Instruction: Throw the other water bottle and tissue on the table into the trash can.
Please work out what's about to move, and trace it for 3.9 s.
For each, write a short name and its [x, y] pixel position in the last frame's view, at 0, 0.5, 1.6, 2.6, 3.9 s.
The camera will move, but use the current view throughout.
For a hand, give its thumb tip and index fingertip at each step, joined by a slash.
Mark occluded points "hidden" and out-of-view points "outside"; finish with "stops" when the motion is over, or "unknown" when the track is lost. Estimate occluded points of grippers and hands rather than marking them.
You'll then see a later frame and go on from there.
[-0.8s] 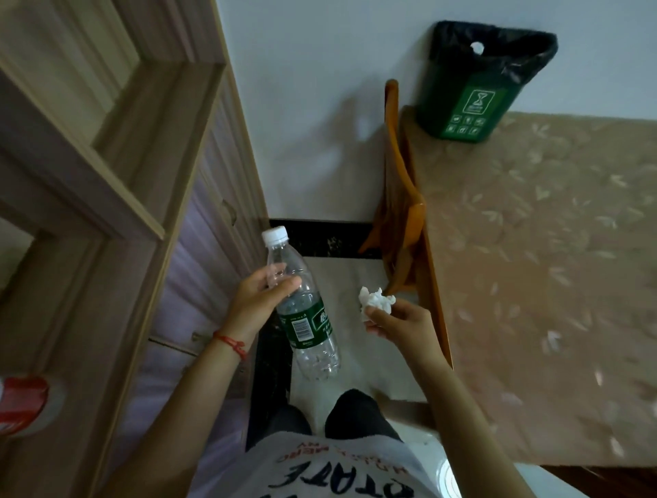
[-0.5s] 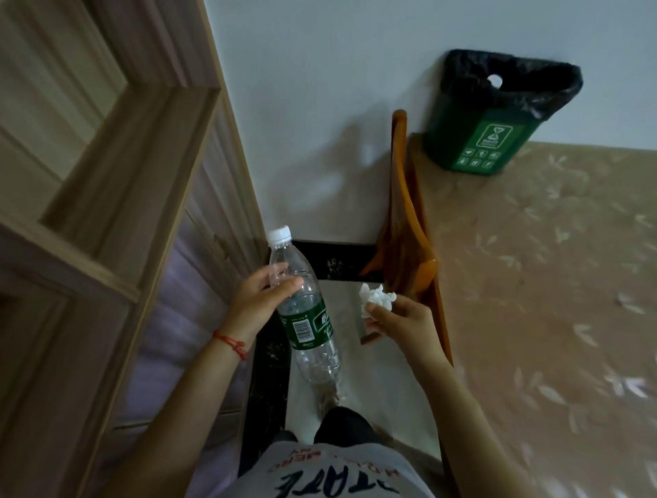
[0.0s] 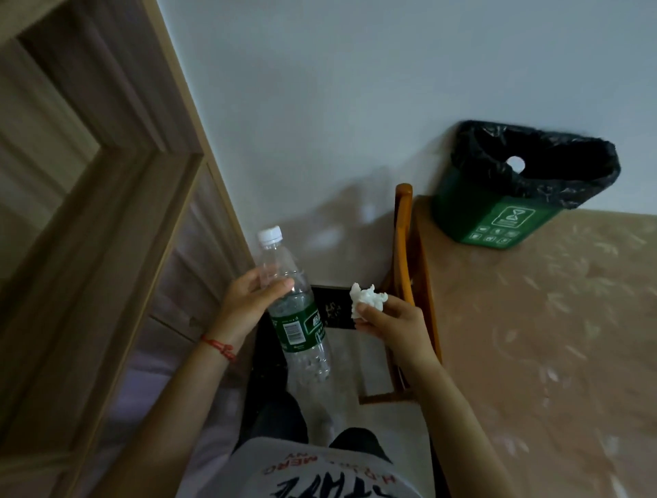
clear plastic water bottle with green label: [294, 306] [308, 184] [434, 145] [457, 145] [552, 98]
crumpled white tissue: [368, 300] [363, 190] [490, 172] hidden hidden
left hand: [294, 283]/[291, 270] [315, 160]/[311, 158] [451, 109]/[448, 132] [470, 111]/[474, 120] [564, 80]/[541, 74]
right hand: [360, 305]/[356, 299] [354, 193]/[353, 190] [478, 175]/[478, 170] [552, 142]/[558, 148] [483, 218]/[493, 234]

